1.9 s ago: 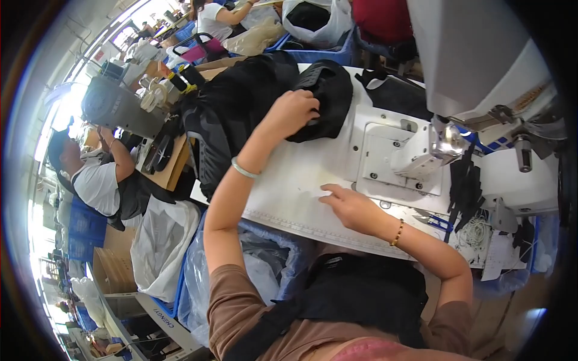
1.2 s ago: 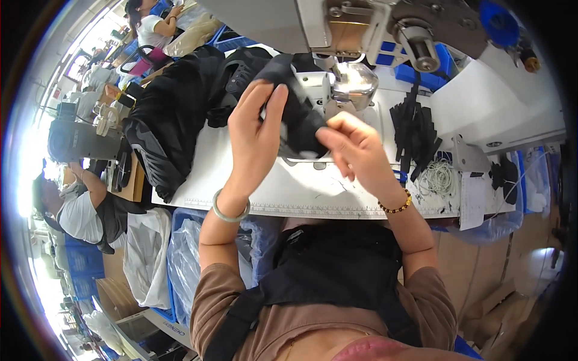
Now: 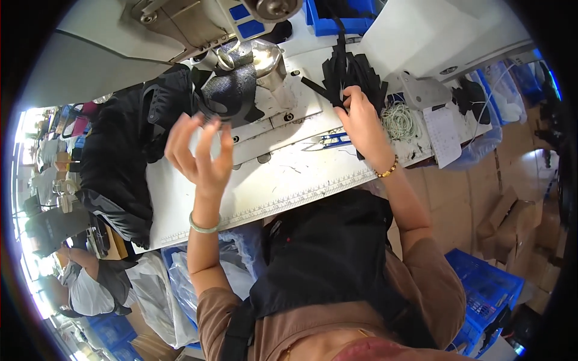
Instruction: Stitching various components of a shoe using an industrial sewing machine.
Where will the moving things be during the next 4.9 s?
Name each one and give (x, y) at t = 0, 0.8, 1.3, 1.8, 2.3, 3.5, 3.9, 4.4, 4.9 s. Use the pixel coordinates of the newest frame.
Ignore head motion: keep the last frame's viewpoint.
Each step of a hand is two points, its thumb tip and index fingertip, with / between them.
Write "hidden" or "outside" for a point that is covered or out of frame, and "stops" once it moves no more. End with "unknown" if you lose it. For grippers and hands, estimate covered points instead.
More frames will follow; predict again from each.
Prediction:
black shoe upper: (228, 92) (228, 92) (228, 92) (228, 92) (228, 92) (241, 106) (240, 108) (245, 102) (245, 106)
short black webbing strip: (349, 113) (319, 134) (308, 133) (292, 131) (292, 134) (238, 74) (239, 75) (246, 71) (242, 72)
left hand: (230, 125)/(221, 122) (299, 125)/(310, 111) (301, 134)/(301, 124) (286, 131)/(286, 129) (281, 141)/(284, 139) (226, 74)/(228, 84) (230, 74)/(229, 85) (230, 76)/(232, 86) (230, 74)/(229, 81)
right hand: (340, 107)/(347, 95) (326, 126)/(321, 124) (313, 130)/(312, 121) (300, 131)/(298, 115) (298, 140)/(282, 114) (259, 106)/(252, 75) (261, 105)/(250, 75) (264, 103)/(260, 72) (264, 107)/(255, 76)

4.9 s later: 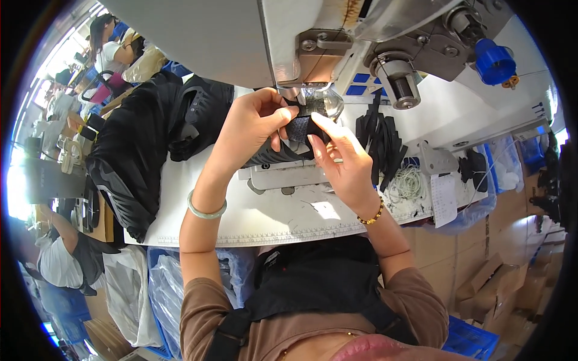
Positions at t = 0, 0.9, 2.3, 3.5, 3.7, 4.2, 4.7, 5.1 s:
black shoe upper: (291, 140) (287, 141) (288, 148) (198, 197) (197, 199) (208, 193) (200, 205) (190, 220)
short black webbing strip: (303, 110) (298, 111) hidden (206, 184) (212, 183) (232, 196) (235, 202) hidden
left hand: (294, 108)/(289, 114) (287, 107)/(291, 109) (285, 101)/(288, 108) (215, 205)/(229, 199) (218, 200)/(228, 194) (228, 200)/(230, 195) (225, 219)/(243, 226) (216, 240)/(229, 242)
right hand: (311, 146)/(315, 118) (310, 143)/(313, 115) (329, 137)/(339, 128) (220, 183)/(224, 174) (220, 187)/(215, 171) (260, 212)/(234, 213) (236, 203)/(233, 196) (225, 236)/(219, 231)

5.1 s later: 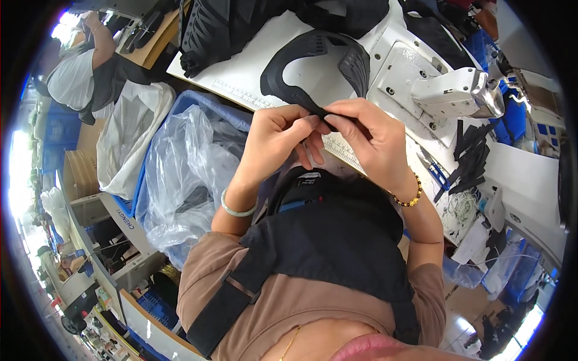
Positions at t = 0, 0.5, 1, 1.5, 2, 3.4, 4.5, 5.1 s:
black shoe upper: (312, 77) (326, 76) (296, 49) (193, 45) (207, 29) (215, 21) stops
black shoe upper: (348, 13) (348, 13) (348, 13) (348, 13) (348, 13) (348, 13) (397, 73) (461, 91)
left hand: (313, 120)/(322, 131) (318, 106)/(338, 122) (269, 44)/(268, 27) (156, 53)/(160, 50) (177, 18)/(183, 17) outside (391, 94)/(397, 98) (471, 50)/(465, 58)
right hand: (335, 122)/(333, 112) (365, 118)/(360, 101) (315, 149)/(296, 133) (199, 104)/(193, 90) (197, 100)/(191, 84) (304, 125)/(300, 121) (383, 143)/(371, 131) (472, 113)/(458, 100)

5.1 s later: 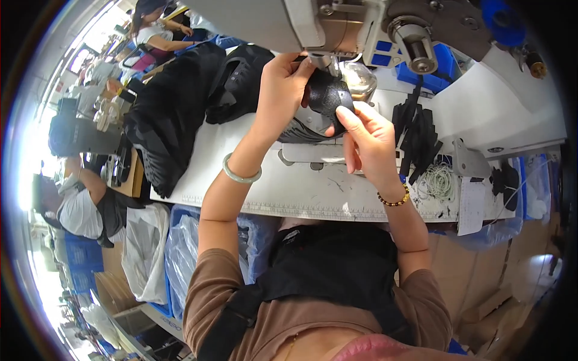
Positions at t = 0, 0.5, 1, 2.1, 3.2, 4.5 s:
short black webbing strip: hidden hidden (402, 181) (355, 157) (354, 146) (334, 87)
left hand: (314, 58)/(316, 69) (305, 64)/(306, 72) (304, 126)/(304, 114) (349, 154)/(352, 145) (341, 147)/(341, 148) (321, 85)/(316, 90)
right hand: (345, 113)/(334, 110) (368, 120)/(362, 118) (391, 158)/(393, 155) (362, 154)/(366, 147) (362, 163)/(364, 139) (347, 124)/(344, 97)

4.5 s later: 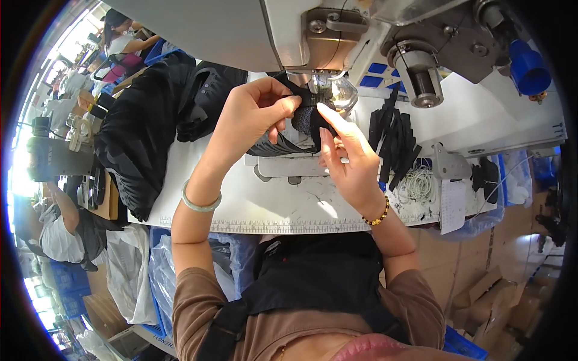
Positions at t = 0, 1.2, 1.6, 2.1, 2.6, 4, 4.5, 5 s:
black shoe upper: (296, 126) (293, 130) (293, 130) (289, 129) (291, 133) (204, 173) (216, 175) (136, 208)
left hand: (296, 98)/(291, 103) (302, 92)/(303, 92) (303, 90)/(307, 91) (298, 81)/(302, 82) (296, 86)/(300, 90) (224, 178)/(227, 171) (246, 184)/(249, 177) (120, 213)/(119, 204)
right hand: (324, 137)/(320, 110) (322, 137)/(325, 105) (326, 131)/(333, 107) (329, 124)/(346, 116) (330, 130)/(346, 119) (236, 189)/(219, 180) (249, 192)/(236, 173) (200, 242)/(175, 238)

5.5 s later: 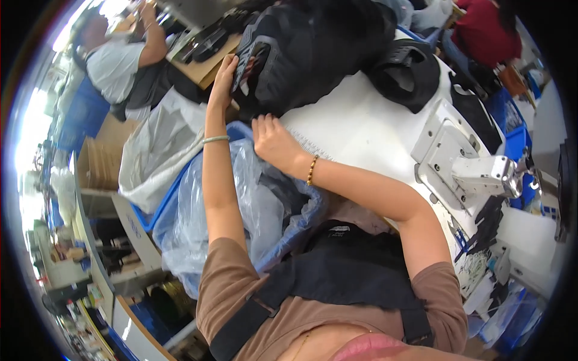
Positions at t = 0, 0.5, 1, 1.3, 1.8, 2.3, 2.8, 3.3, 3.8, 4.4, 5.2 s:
large stack of black shoe uppers: (316, 47) (316, 47) (304, 56) (314, 57) (316, 58) (315, 62) (307, 34) (280, 34) (310, 135) (333, 179) (345, 187)
clear plastic bag: (221, 208) (221, 208) (221, 208) (221, 208) (221, 208) (221, 208) (221, 208) (221, 208) (221, 208) (221, 208) (230, 234)
left hand: (238, 55)/(245, 57) (277, 90)/(253, 63) (286, 98)/(259, 72) stops
right hand: (266, 136)/(266, 123) (402, 7)/(411, 16) (377, 13)/(373, 17) (385, 16)/(381, 20) (379, 15)/(387, 25) (384, 10)/(376, 14) outside (290, 61)/(300, 20) (350, 123)/(333, 131) (363, 225)/(357, 169) (387, 156)/(380, 133)

